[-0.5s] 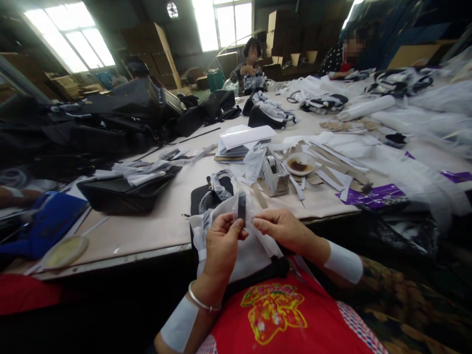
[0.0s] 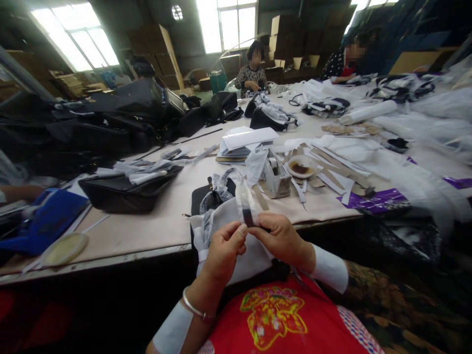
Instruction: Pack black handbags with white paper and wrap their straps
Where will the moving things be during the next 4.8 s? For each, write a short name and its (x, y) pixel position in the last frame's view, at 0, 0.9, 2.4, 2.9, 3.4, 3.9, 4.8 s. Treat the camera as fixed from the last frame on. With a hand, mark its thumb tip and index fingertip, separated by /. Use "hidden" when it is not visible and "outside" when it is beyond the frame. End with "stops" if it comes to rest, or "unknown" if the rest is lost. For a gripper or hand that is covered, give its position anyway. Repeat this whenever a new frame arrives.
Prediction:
black handbag with white wrapping: (232, 237) (231, 239) (224, 236) (223, 236) (220, 235) (228, 241) (226, 237)
left hand: (249, 227)/(249, 228) (250, 236)/(252, 244) (251, 251)/(259, 256) unknown
right hand: (250, 228)/(259, 239) (251, 243)/(254, 251) (250, 245)/(256, 252) unknown

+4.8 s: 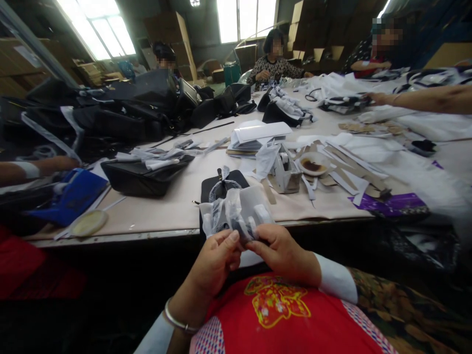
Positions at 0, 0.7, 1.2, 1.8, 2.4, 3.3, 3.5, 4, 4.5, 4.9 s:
black handbag with white wrapping: (235, 222) (235, 219) (234, 218) (237, 221) (234, 217) (235, 223) (227, 227) (220, 230) stops
folded white foam piece: hidden hidden hidden hidden hidden (265, 234) (257, 225) (246, 227) (243, 225) (246, 233)
left hand: (244, 235)/(244, 247) (246, 238)/(249, 245) (245, 231)/(242, 241) (248, 224)/(246, 235) (243, 211)/(249, 221) (247, 216)/(248, 223) (247, 215)/(248, 224) (248, 225)/(253, 231) (248, 227)/(249, 237) (249, 226)/(250, 235)
right hand: (248, 243)/(255, 251) (250, 235)/(252, 243) (243, 234)/(251, 238) (245, 207)/(256, 219) (245, 218)/(246, 225) (270, 250)/(273, 257) (260, 246)/(260, 255) (244, 244)/(252, 256) (251, 249)/(255, 256) (265, 196)/(267, 189)

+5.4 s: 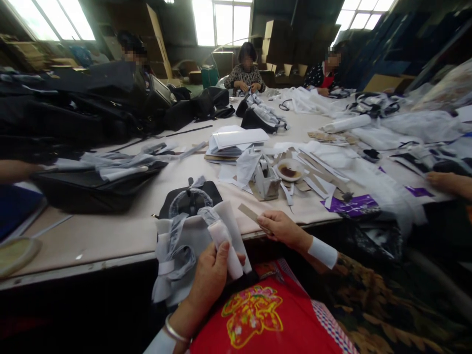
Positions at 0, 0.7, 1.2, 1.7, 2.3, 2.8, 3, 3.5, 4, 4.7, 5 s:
black handbag with white wrapping: (197, 248) (200, 251) (201, 241) (202, 233) (199, 246) (197, 248) stops
brown cardboard strip: (254, 217) (251, 213) (247, 202) stops
brown and white cardboard strip: hidden hidden (300, 179) (303, 185) (254, 209) (238, 208) (236, 208) (236, 208) (238, 208) (238, 201) (238, 201)
right hand: (257, 218)/(265, 229) (264, 212)/(262, 220) (287, 196)/(288, 193) (298, 193)/(295, 203) (263, 211)/(264, 209) (237, 210)/(239, 210) (239, 206)/(242, 207) (241, 205)/(240, 205) (247, 210)/(239, 198) (244, 205)/(243, 199) (243, 203)/(244, 200)

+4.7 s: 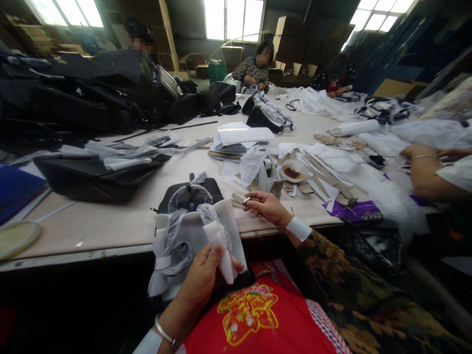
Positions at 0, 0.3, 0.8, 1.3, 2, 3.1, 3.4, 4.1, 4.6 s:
brown and white cardboard strip: (241, 200) (241, 199) (242, 200) (242, 200) (243, 199) (248, 204) (258, 212) (258, 212) (252, 206)
right hand: (246, 203)/(245, 198) (245, 202)/(246, 199) (247, 203)/(245, 197) (249, 200)/(245, 198) (252, 198)/(246, 200) (252, 199)/(249, 190) (258, 191)/(254, 172) (282, 183)/(282, 186) (262, 221)/(265, 217)

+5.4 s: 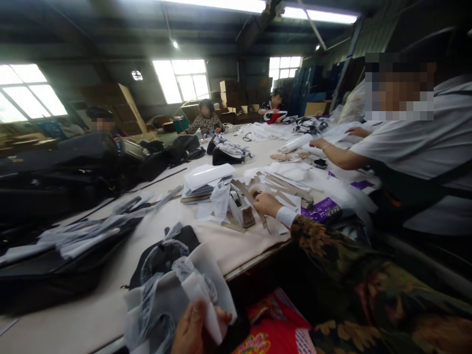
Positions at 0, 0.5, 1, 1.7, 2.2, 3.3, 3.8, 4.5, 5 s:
black handbag with white wrapping: (173, 297) (177, 300) (173, 314) (174, 313) (176, 304) (164, 318) (155, 325) (161, 323) (162, 323)
folded white foam piece: (203, 305) (204, 303) (202, 308) (202, 309) (200, 310) (205, 311) (200, 313) (207, 311) (211, 317)
brown and white cardboard strip: (258, 208) (267, 223) (237, 268) (260, 285) (248, 307) (215, 323) hidden hidden hidden
left hand: (205, 298)/(216, 308) (205, 297)/(216, 308) (201, 303)/(213, 312) (202, 303)/(214, 311) (198, 306)/(210, 314) (204, 308)/(212, 312) (201, 316)/(213, 318) (206, 316)/(217, 318) (213, 313)/(217, 308)
right hand: (256, 204)/(257, 205) (255, 207)/(257, 211) (242, 276)/(241, 293) (239, 249)/(235, 255) (228, 303)/(236, 314) (206, 311)/(204, 315) (191, 319)/(195, 309) (195, 326)/(203, 323) (194, 313)/(198, 308)

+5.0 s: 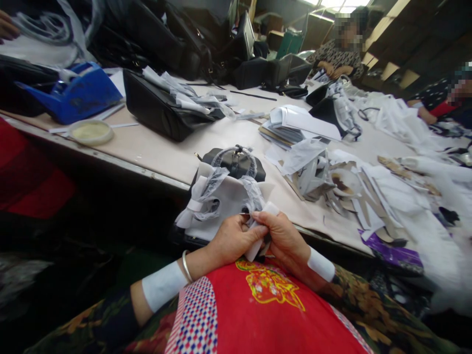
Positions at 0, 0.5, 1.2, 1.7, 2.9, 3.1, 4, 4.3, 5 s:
black handbag with white wrapping: (225, 199) (225, 199) (224, 197) (224, 201) (223, 198) (224, 197) (215, 198) stops
folded white foam piece: (262, 228) (265, 229) (256, 218) (256, 222) (255, 213) (255, 214) (251, 222) (248, 221) (245, 214)
brown and white cardboard strip: hidden hidden (280, 223) (266, 203) (278, 224) (277, 222) hidden hidden hidden
left hand: (269, 228)/(263, 226) (270, 233)/(265, 225) (260, 217)/(255, 237) (253, 212)/(252, 233) (262, 211)/(261, 232) (259, 210)/(258, 234) (259, 224)/(259, 227) (260, 218)/(259, 220) (258, 219)/(256, 229)
right hand: (253, 214)/(252, 213) (254, 216)/(254, 215) (277, 230)/(269, 211) (261, 212)/(264, 215) (270, 198)/(264, 198) (280, 220)/(270, 205) (248, 214)/(246, 219) (241, 217)/(246, 221) (242, 216)/(242, 215)

